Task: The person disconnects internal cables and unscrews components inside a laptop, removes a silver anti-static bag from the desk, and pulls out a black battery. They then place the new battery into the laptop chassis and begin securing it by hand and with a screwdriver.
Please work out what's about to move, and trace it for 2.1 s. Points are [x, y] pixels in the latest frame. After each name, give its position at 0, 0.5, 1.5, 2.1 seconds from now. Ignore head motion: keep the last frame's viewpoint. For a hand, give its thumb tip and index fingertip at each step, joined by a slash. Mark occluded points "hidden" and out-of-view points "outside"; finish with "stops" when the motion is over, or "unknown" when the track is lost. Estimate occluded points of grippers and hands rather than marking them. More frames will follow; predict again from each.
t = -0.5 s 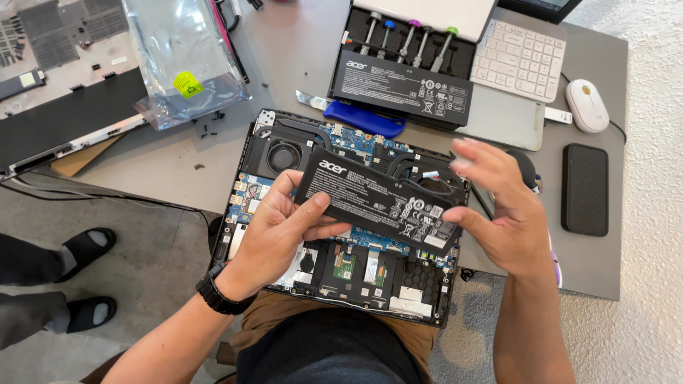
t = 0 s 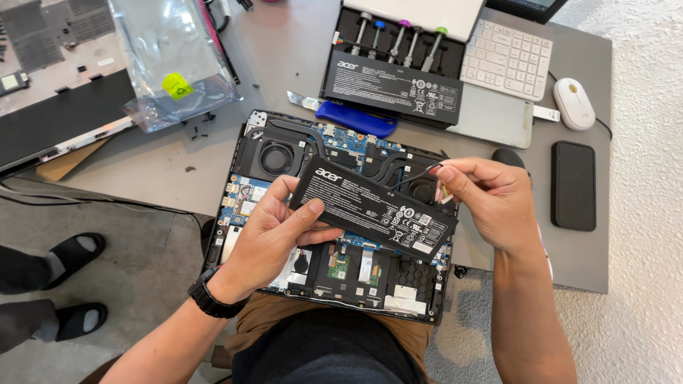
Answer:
black Acer laptop battery: [375, 210] [330, 176] [114, 68] [146, 73]
left hand: [314, 201]/[316, 194] [269, 173]/[259, 167] [80, 85]/[52, 65] [157, 133]/[143, 127]
right hand: [442, 170]/[437, 169] [384, 234]/[397, 155] [172, 90]/[142, 45] [442, 116]/[449, 95]

